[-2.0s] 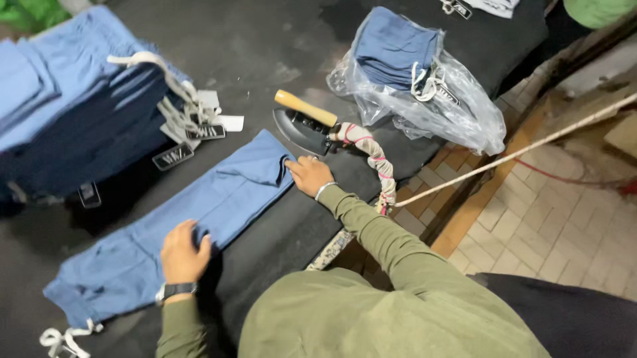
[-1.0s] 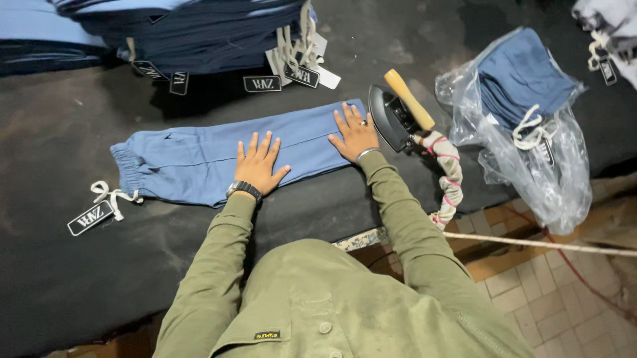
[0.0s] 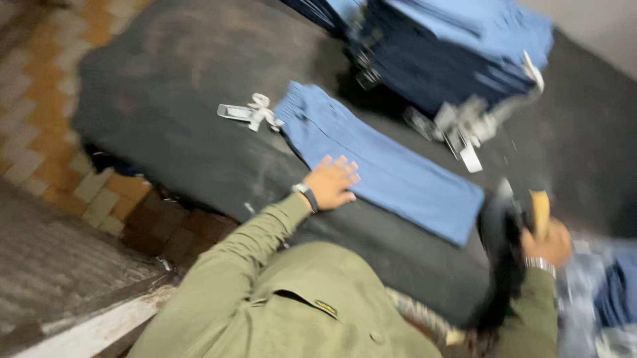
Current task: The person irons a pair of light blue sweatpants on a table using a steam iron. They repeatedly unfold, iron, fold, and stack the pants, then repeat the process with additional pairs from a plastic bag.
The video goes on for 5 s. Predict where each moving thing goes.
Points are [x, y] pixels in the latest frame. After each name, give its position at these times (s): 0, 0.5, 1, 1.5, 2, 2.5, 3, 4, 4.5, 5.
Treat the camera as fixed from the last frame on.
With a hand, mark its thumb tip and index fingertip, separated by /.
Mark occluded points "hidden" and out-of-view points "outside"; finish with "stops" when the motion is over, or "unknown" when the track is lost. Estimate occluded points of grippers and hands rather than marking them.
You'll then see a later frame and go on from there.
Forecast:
light blue sweatpants: [373, 167] [373, 167] [373, 167] [373, 167] [373, 167] [373, 167] [373, 167] [373, 167] [365, 169] [401, 147]
steam iron with wooden handle: [513, 224] [453, 192] [441, 193] [428, 190] [410, 172] [369, 150] [324, 117] [498, 231] [532, 248] [532, 248]
left hand: [350, 201]/[355, 179] [350, 203]/[357, 179] [325, 95]/[314, 73] [325, 98]/[315, 92] [335, 126]/[330, 117] [319, 78]/[314, 77] [279, 131]/[274, 125] [316, 107]/[323, 95] [282, 117]/[284, 99] [274, 127]/[276, 116]
right hand: [521, 225]/[540, 219] [458, 188]/[472, 188] [452, 198]/[462, 197] [422, 183]/[437, 189] [409, 166]/[426, 176] [365, 146]/[382, 158] [319, 114]/[340, 120] [489, 242]/[524, 228] [466, 202]/[467, 193] [478, 230]/[487, 222]

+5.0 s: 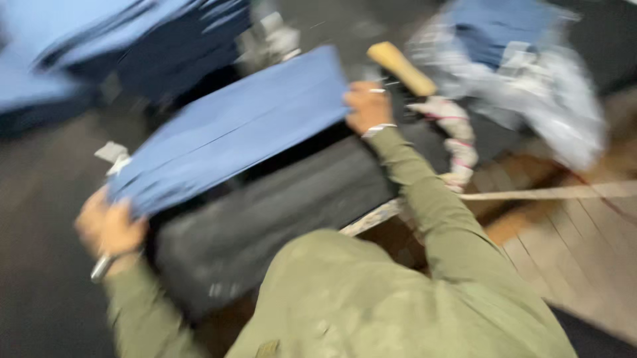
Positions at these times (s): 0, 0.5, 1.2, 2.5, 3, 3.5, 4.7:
light blue sweatpants: [234, 127] [242, 154] [240, 154] [240, 154] [240, 154] [240, 154] [200, 168]
steam iron with wooden handle: [396, 85] [396, 85] [396, 85] [189, 150] [186, 169] [366, 97] [391, 79]
left hand: [143, 219]/[132, 212] [145, 205]/[123, 207] [130, 204]/[119, 208] [135, 210]/[121, 208] [131, 213]/[112, 211] [134, 214]/[124, 213] [195, 195]/[182, 194]
right hand: [352, 114]/[349, 102] [353, 124]/[365, 124] [312, 120]/[318, 88] [198, 145]/[203, 130] [206, 163]/[197, 149] [373, 91]/[387, 82] [253, 185]/[245, 157]

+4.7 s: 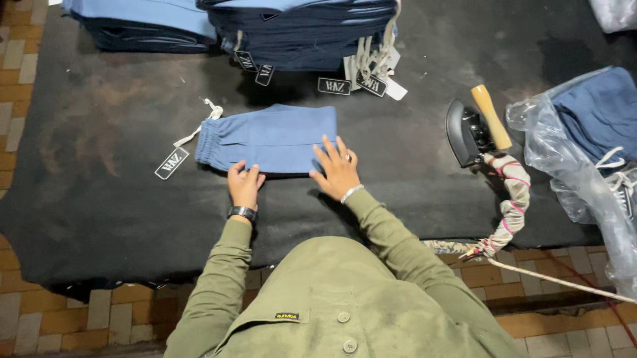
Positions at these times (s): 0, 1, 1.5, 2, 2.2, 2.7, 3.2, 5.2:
light blue sweatpants: [271, 140] [269, 138] [357, 146] [321, 143] [322, 141] outside outside outside
light blue sweatpants: [599, 117] [599, 117] [599, 117] [599, 117] [599, 117] [599, 117] [599, 117] outside
left hand: [257, 162]/[245, 156] [322, 155]/[321, 138] [310, 126]/[311, 112] [262, 155]/[251, 165] [258, 129]/[253, 133] outside [257, 134]/[243, 126] [317, 183]/[305, 155]
right hand: [311, 174]/[315, 147] [333, 145]/[337, 136] [409, 129]/[384, 122] [373, 159]/[389, 142] [374, 147]/[384, 126] outside [413, 141]/[424, 136] [627, 51]/[632, 46]

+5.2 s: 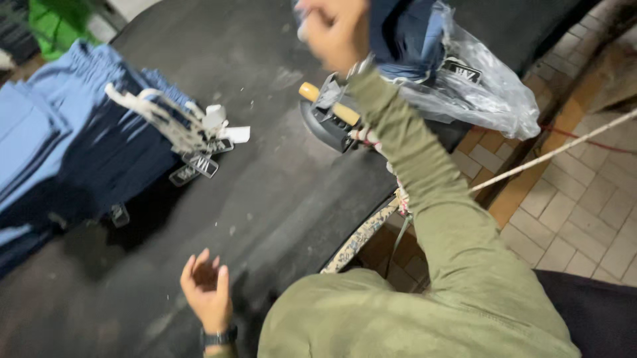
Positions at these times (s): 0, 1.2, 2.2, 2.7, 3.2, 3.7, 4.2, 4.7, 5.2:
light blue sweatpants: [383, 25] [186, 260] [182, 259] [181, 259] [179, 258] [177, 260] [184, 246] stops
left hand: [222, 268]/[192, 256] outside [178, 315]/[167, 315] [174, 315]/[166, 320] [163, 323]/[157, 321] [170, 318]/[162, 322] [177, 313]/[167, 318] [180, 310]/[176, 319] [167, 311]/[160, 314]
right hand: [312, 14]/[309, 10] [319, 173]/[321, 164] [293, 182]/[299, 179] [268, 183]/[275, 175] [273, 177]/[279, 170] [256, 187]/[263, 176] [280, 162]/[288, 153] [281, 165]/[294, 163] [279, 180]/[287, 171]

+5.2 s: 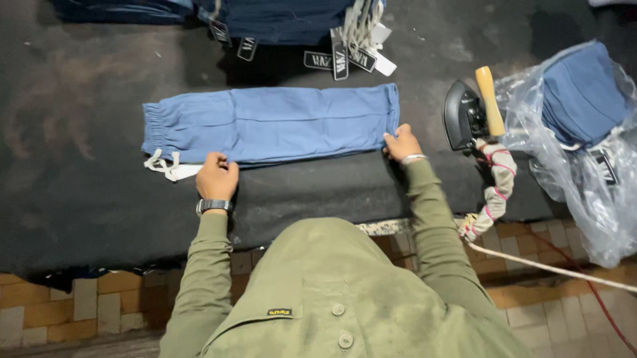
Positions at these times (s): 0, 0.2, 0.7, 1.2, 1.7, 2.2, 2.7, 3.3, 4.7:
steam iron with wooden handle: [470, 111] [470, 111] [470, 111] [470, 111] [470, 111] [470, 111] [470, 112] [400, 104] [338, 127]
light blue sweatpants: [271, 125] [294, 128] [210, 37] [296, 117] [299, 116] [288, 114] stops
left hand: [229, 159]/[222, 156] [183, 135]/[176, 130] [111, 104]/[105, 93] [259, 160]/[253, 158] [260, 161]/[254, 159] [259, 160]/[254, 158] [260, 160]/[254, 162] stops
right hand: [386, 132]/[396, 131] [435, 103]/[437, 97] [392, 64]/[385, 59] [419, 128]/[431, 109] [413, 117]/[432, 104] [382, 115]/[395, 87] [475, 112]/[498, 109] [405, 102]/[419, 91] [358, 130]/[353, 122]

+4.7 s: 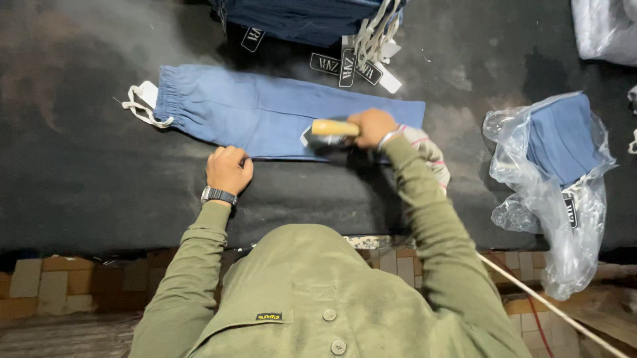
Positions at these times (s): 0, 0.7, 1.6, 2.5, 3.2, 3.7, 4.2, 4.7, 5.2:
steam iron with wooden handle: [333, 136] [312, 101] [204, 96] [416, 134] [302, 143] [349, 133] [449, 131] [470, 143] [470, 143]
light blue sweatpants: [284, 114] [284, 114] [284, 114] [284, 114] [284, 114] [284, 114] [297, 122] [268, 88] [302, 125]
left hand: [248, 158]/[244, 160] [183, 111]/[162, 104] [164, 107]/[153, 104] [159, 110]/[136, 105] [161, 103]/[137, 104] [147, 110]/[123, 105] [199, 80]/[203, 56] [105, 72]/[111, 70] [159, 127]/[146, 103]
right hand: [353, 142]/[349, 133] [320, 99]/[333, 95] [224, 100]/[228, 87] [416, 134]/[435, 130] [320, 151]/[317, 135] [360, 138]/[363, 123] [466, 121]/[483, 110] [436, 111]/[437, 104] [428, 166]/[430, 156]

